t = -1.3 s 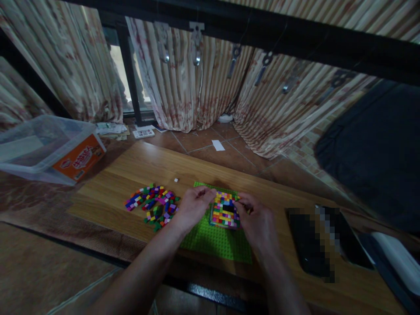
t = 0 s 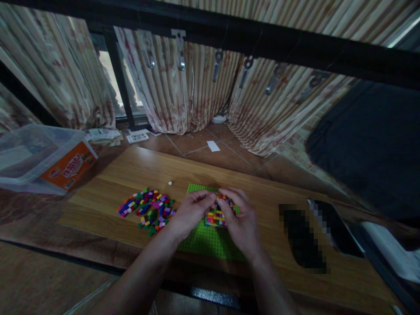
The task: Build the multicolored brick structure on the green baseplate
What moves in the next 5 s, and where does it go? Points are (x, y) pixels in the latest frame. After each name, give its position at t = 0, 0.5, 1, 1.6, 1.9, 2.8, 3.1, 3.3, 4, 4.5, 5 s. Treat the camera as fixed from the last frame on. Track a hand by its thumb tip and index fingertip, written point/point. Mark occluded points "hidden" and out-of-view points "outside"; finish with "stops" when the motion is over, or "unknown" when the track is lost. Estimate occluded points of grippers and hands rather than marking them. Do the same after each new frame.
left hand: (221, 195)/(217, 206) (215, 197)/(217, 197) (208, 200)/(211, 199) (207, 201)/(211, 199) (208, 201)/(212, 199) (210, 198)/(216, 197) (210, 202)/(217, 198) (210, 203)/(215, 201) (210, 201)/(215, 195) (212, 196)/(213, 196) (201, 190)/(203, 191)
right hand: (222, 201)/(218, 192) (238, 201)/(237, 198) (230, 204)/(227, 206) (235, 198)/(234, 200) (228, 199)/(233, 196) (240, 194)/(236, 194) (238, 195)/(235, 194) (236, 196)/(234, 193) stops

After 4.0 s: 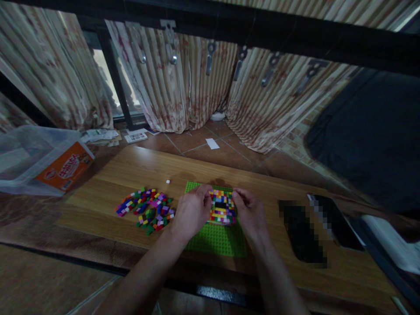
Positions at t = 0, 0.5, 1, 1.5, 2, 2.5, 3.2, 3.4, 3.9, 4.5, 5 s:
small white brick: (168, 181) (168, 181) (168, 181) (186, 187) (208, 193) (210, 193) hidden hidden hidden hidden hidden
left hand: (208, 198)/(213, 192) (210, 194)/(211, 193) (198, 187)/(201, 188) (166, 184)/(170, 184) (207, 196)/(209, 199) (211, 197)/(209, 195) (215, 197)/(213, 189) (215, 197)/(213, 191) (183, 193)/(186, 191) (170, 214)/(175, 218) (204, 202)/(208, 204)

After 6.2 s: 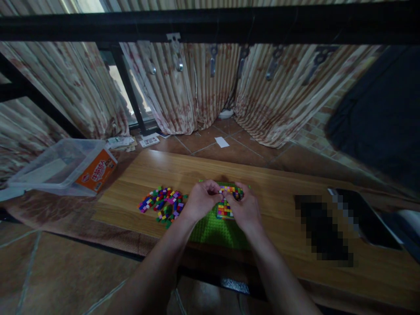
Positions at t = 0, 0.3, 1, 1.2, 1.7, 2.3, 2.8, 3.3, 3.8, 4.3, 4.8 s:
small pink brick: hidden hidden hidden hidden (206, 201) (260, 195) (243, 192) hidden hidden hidden hidden
left hand: (223, 198)/(221, 195) (219, 195)/(216, 190) (185, 176)/(186, 178) (188, 180)/(189, 182) (208, 197)/(205, 207) (215, 181)/(212, 190) (220, 183)/(217, 191) (221, 184)/(217, 192) (225, 188)/(224, 191) (230, 192)/(229, 192) (234, 196)/(233, 198)

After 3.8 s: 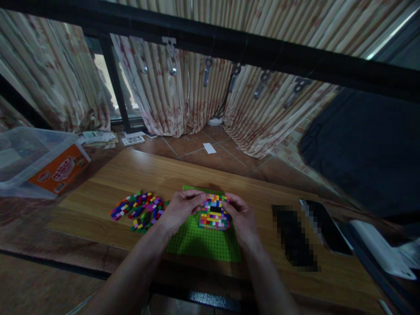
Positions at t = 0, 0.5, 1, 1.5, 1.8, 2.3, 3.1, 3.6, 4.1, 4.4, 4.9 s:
small red brick: hidden hidden (215, 203) (229, 200) (227, 202) (222, 204) hidden hidden hidden hidden hidden
small teal-green brick: hidden hidden hidden hidden hidden hidden hidden (214, 202) (237, 196) (232, 199) (227, 202)
left hand: (209, 196)/(208, 199) (214, 201)/(213, 201) (218, 205)/(216, 207) (211, 198)/(209, 201) (208, 196)/(206, 200) (205, 195)/(203, 199) (208, 195)/(206, 198) (216, 199)/(214, 207) (211, 193)/(208, 204) (209, 194)/(206, 203) (207, 196)/(207, 204)
right hand: (223, 202)/(225, 195) (227, 204)/(224, 198) (218, 208)/(214, 205) (232, 204)/(228, 199) (230, 204)/(227, 203) (222, 207)/(224, 205) (226, 205)/(228, 197) (217, 206)/(214, 200) (237, 199)/(238, 195) (232, 202)/(231, 200) (228, 203)/(226, 204)

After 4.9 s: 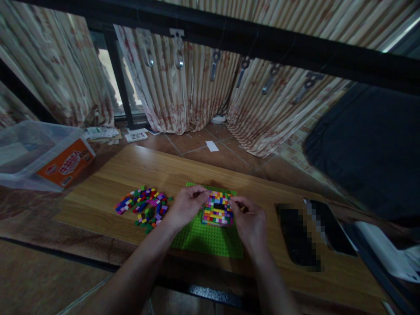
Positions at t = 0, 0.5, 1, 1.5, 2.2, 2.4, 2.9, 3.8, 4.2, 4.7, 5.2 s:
small green brick: hidden hidden hidden hidden hidden (171, 196) (215, 200) (243, 205) (234, 200) (233, 200) hidden
left hand: (211, 193)/(211, 200) (211, 194)/(211, 201) (205, 195)/(206, 200) (168, 188)/(169, 193) (148, 216)/(148, 215) (173, 204)/(172, 195) (219, 209)/(219, 196) (204, 189)/(207, 185) (206, 190)/(206, 189) (206, 191)/(205, 190) (209, 190)/(207, 191)
right hand: (232, 201)/(229, 201) (235, 200)/(234, 200) (228, 198)/(229, 196) (227, 199)/(229, 196) (237, 192)/(238, 190) (223, 194)/(220, 191) (218, 204)/(214, 197) (241, 206)/(242, 203) (233, 202)/(234, 203) (233, 201)/(233, 202) (232, 198)/(232, 199)

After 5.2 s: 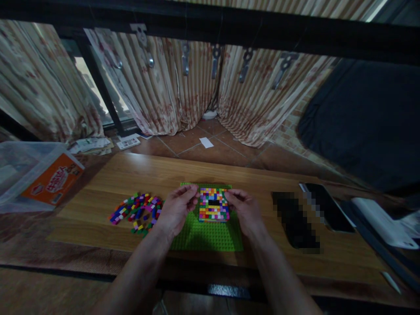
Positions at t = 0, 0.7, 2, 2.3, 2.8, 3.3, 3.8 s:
left hand: (201, 189)/(199, 190) (209, 191)/(213, 190) (203, 188)/(204, 192) (204, 189)/(204, 194) (202, 189)/(204, 195) stops
right hand: (225, 193)/(227, 193) (228, 190)/(225, 191) (228, 200)/(222, 198) (227, 201)/(221, 199) (225, 198)/(220, 201) (224, 199)/(221, 201) (223, 198)/(226, 196)

